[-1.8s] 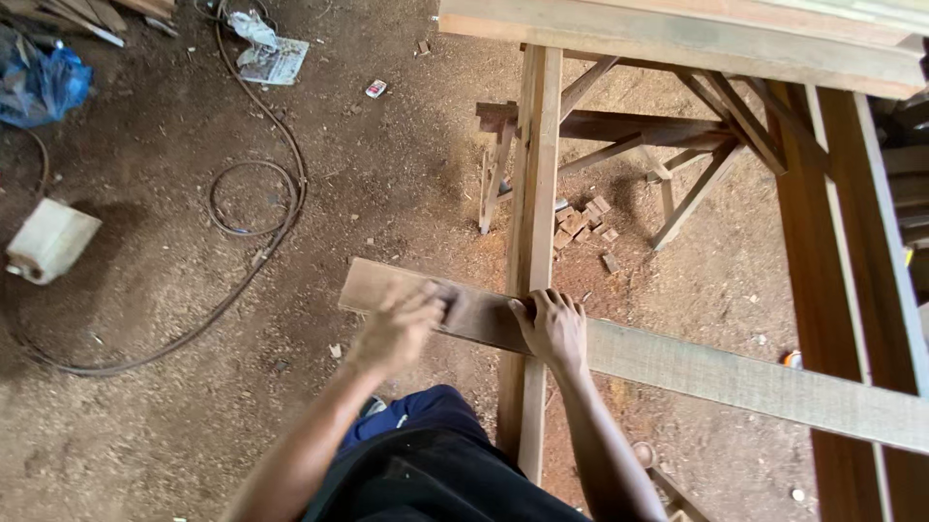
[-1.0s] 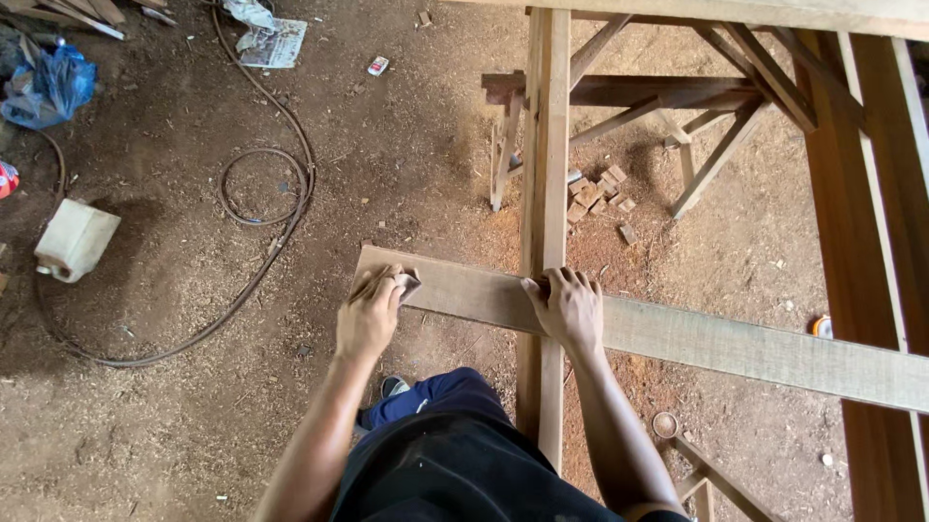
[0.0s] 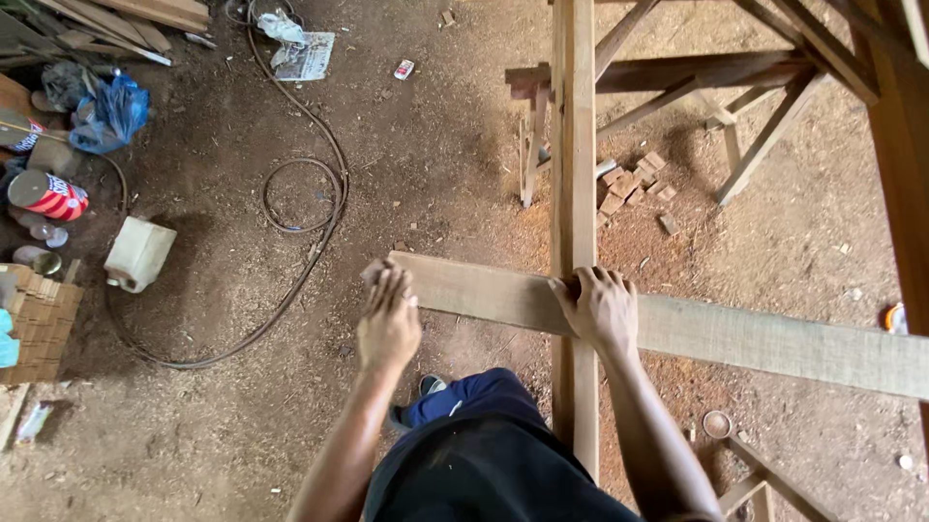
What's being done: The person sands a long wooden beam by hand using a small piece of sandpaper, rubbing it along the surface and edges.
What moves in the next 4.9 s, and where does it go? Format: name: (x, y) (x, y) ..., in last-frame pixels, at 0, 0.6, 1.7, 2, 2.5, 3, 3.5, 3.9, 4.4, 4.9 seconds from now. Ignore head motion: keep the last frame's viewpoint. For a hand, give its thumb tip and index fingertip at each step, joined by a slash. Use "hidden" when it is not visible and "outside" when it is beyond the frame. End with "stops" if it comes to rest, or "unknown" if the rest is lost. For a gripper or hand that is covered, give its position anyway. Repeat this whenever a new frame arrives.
long pale wooden beam: (679, 328) (691, 327) (664, 330) (660, 315) (677, 322) (691, 315) (689, 316) (654, 304) (642, 302) (652, 306)
small folded piece of sandpaper: (374, 271) (460, 274) (387, 263) (456, 277) (470, 278) (437, 265) (444, 261) (471, 268) (471, 266) (473, 296)
left hand: (411, 290)/(417, 268) (483, 301)/(491, 288) (410, 296)/(414, 294) (456, 301)/(463, 301) (473, 292)/(474, 304) (446, 281)/(446, 278) (456, 282)/(454, 276) (458, 289)/(464, 281) (475, 296)/(479, 297) (481, 301)/(462, 269)
right hand: (552, 281)/(578, 280) (555, 277)/(583, 273) (564, 273)/(587, 277) (558, 267)/(580, 271) (554, 271)/(577, 275) (557, 269)/(581, 270) (558, 266)/(581, 268) (558, 258)/(582, 259) (558, 254)/(580, 260) (566, 252)/(585, 250)

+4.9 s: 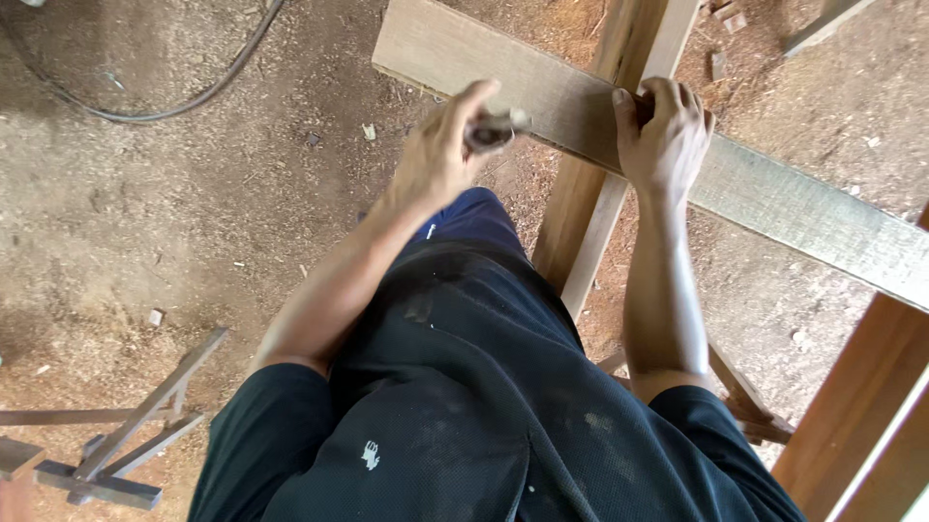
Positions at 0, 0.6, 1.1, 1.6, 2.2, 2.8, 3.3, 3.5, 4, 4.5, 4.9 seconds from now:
long pale wooden beam: (718, 175) (733, 153) (757, 178) (715, 168) (704, 180) (650, 168) (613, 175) (610, 169) (615, 172) (669, 164) (698, 179)
small folded piece of sandpaper: (493, 130) (568, 219) (663, 167) (584, 121) (563, 124) (446, 99) (380, 91) (375, 84) (332, 81) (533, 120) (555, 115)
left hand: (503, 138)/(487, 90) (533, 214)/(579, 120) (481, 111)/(515, 87) (477, 121)/(494, 95) (385, 97)/(379, 70) (296, 94)/(349, 71) (304, 96)/(343, 53) (297, 93)/(329, 38) (294, 92)/(318, 34) (296, 90)/(334, 37) (330, 75)/(360, 50)
right hand: (625, 88)/(647, 92) (562, 220)/(570, 212) (671, 167)/(678, 155) (586, 118)/(596, 114) (561, 115)/(562, 114) (445, 98)/(447, 91) (398, 90)/(387, 80) (397, 101)/(387, 91) (364, 81)/(351, 72) (529, 120)/(528, 103) (541, 124)/(551, 120)

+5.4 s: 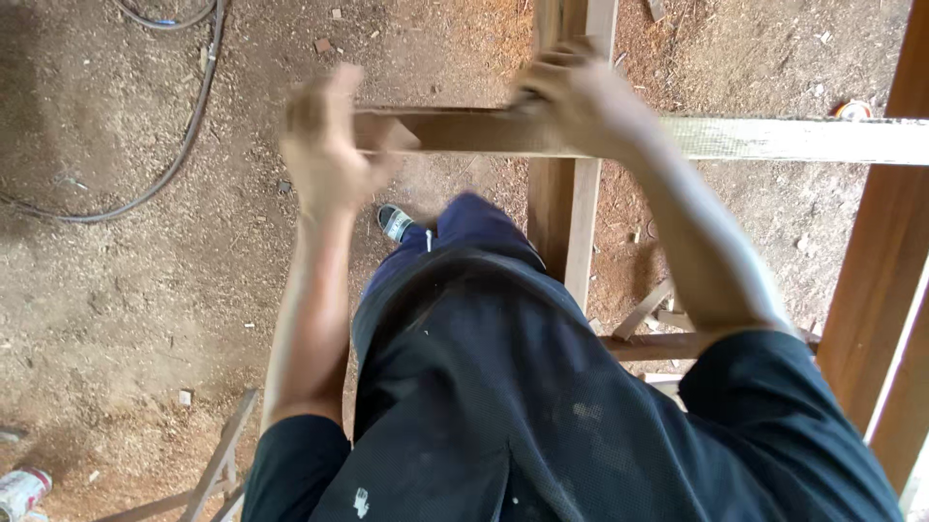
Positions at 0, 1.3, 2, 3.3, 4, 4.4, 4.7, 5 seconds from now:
long pale wooden beam: (675, 138) (755, 151) (762, 156) (719, 163) (687, 187) (684, 194) (659, 189) (693, 191)
small folded piece of sandpaper: (525, 100) (646, 147) hidden (580, 119) (519, 161) (545, 158) (644, 164) (617, 164)
left hand: (394, 124)/(353, 79) (479, 184)/(469, 107) (521, 184)/(512, 119) (524, 182)/(492, 123) (518, 207)/(478, 158) (514, 203)/(472, 160) (516, 210)/(481, 149) (509, 210)/(474, 149)
right hand: (521, 103)/(528, 100) (639, 135)/(647, 132) (638, 124)/(641, 136) (583, 124)/(582, 106) (531, 160)/(531, 152) (536, 171)/(539, 155) (639, 170)/(636, 158) (611, 166)/(607, 160)

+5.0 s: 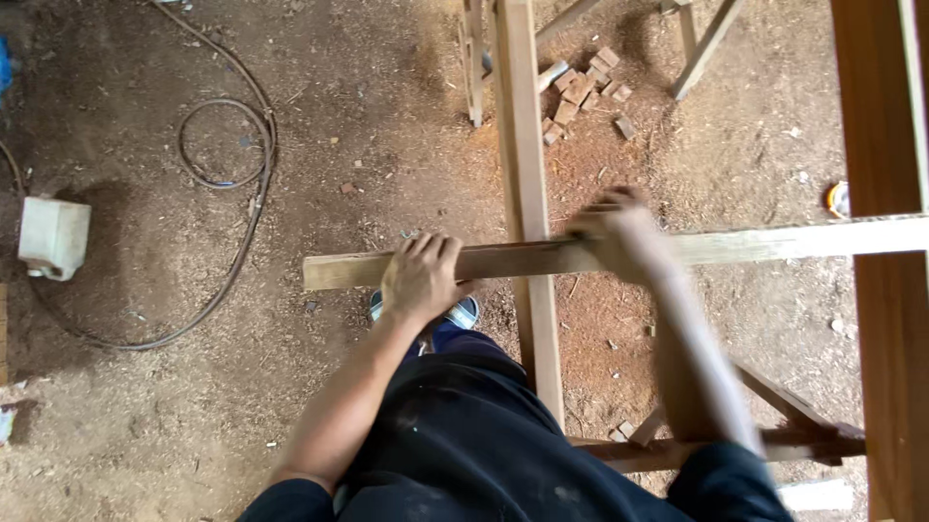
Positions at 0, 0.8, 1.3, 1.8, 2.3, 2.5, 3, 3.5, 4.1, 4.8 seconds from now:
long pale wooden beam: (646, 251) (647, 250) (646, 241) (670, 239) (644, 229) (619, 227) (626, 227) (628, 223) (635, 225) (673, 210)
small folded piece of sandpaper: (572, 236) (587, 235) (527, 244) (579, 240) (500, 242) (459, 235) (511, 242) (685, 221) (701, 226) (720, 204)
left hand: (488, 286)/(453, 240) (486, 285)/(454, 240) (484, 277)/(450, 233) (499, 282)/(478, 222) (485, 262)/(470, 217) (474, 250)/(465, 226) (488, 258)/(473, 209) (489, 265)/(472, 213) (495, 267)/(475, 213) (498, 258)/(477, 206)
right hand: (567, 239)/(564, 235) (588, 243)/(580, 230) (565, 236)/(539, 227) (585, 233)/(593, 232) (484, 239)/(517, 222) (450, 238)/(484, 222) (502, 257)/(506, 233) (671, 212)/(666, 185) (676, 214)/(655, 214) (704, 195)/(723, 172)

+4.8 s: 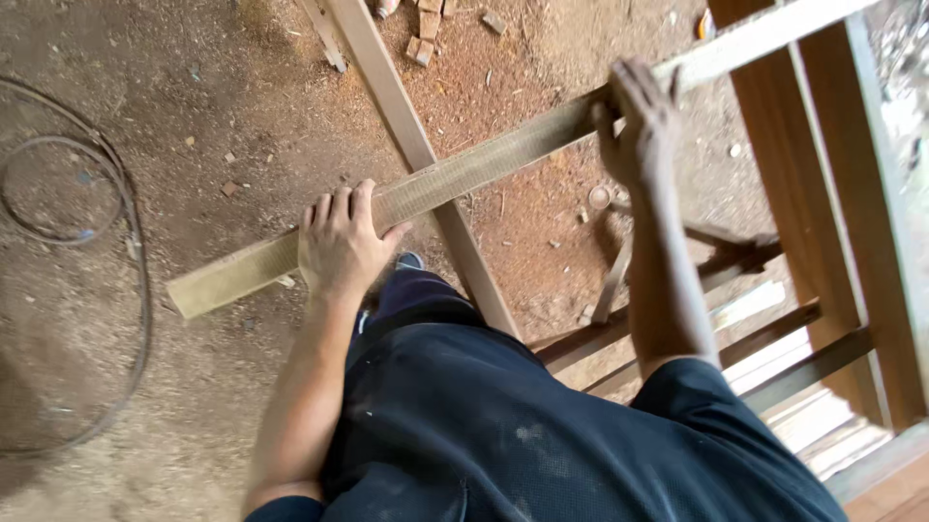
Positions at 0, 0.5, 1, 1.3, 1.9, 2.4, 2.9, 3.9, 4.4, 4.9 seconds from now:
long pale wooden beam: (566, 125) (560, 140) (564, 175) (557, 185) (520, 186) (534, 161) (544, 179) (547, 204) (548, 204) (555, 199)
small folded piece of sandpaper: (613, 104) (636, 101) (648, 135) (629, 151) (529, 175) (496, 165) (485, 187) (645, 138) (586, 169) (441, 245)
left hand: (409, 228)/(366, 181) (418, 243)/(372, 201) (419, 256)/(374, 215) (422, 260)/(380, 213) outside outside (383, 286)/(405, 250) (429, 269)/(398, 225) (433, 269)/(402, 221) (424, 261)/(396, 216)
right hand: (595, 99)/(606, 69) (627, 103)/(639, 80) (650, 136)/(656, 108) (620, 158)/(635, 123) (496, 213)/(540, 149) (477, 196)/(520, 140) (455, 215)/(494, 154) (593, 165)/(612, 143) (548, 216)/(588, 150) (440, 291)/(462, 222)

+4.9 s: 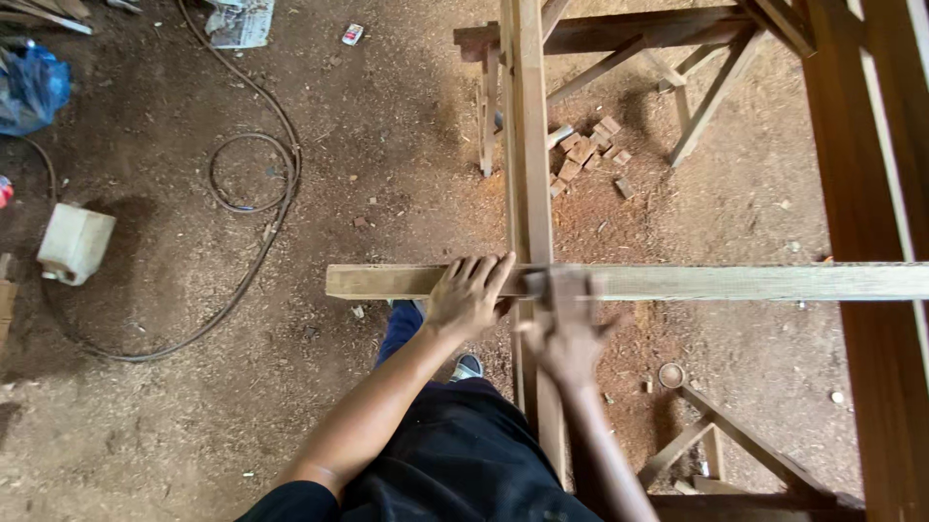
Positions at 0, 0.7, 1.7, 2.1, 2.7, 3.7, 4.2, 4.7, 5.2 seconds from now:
long pale wooden beam: (642, 283) (631, 268) (642, 278) (642, 273) (643, 278) (640, 280) (620, 280) (603, 278) (559, 286)
small folded piece of sandpaper: (537, 281) (539, 266) (345, 274) (526, 310) (504, 298) (392, 281) (449, 285) (405, 271) (403, 264)
left hand: (510, 298)/(506, 252) (531, 281)/(546, 252) (378, 291)/(376, 268) (529, 303)/(531, 282) (498, 296)/(497, 271) (405, 280)/(406, 273) (448, 282)/(454, 273) (403, 273)/(404, 267) (400, 266)/(397, 264)
right hand: (524, 315)/(559, 273) (546, 283)/(538, 264) (546, 247)/(571, 239) (553, 243)/(574, 237) (560, 245)/(578, 241) (564, 245)/(579, 247) (549, 250)/(560, 248) (536, 252)/(550, 251) (536, 263)/(548, 260)

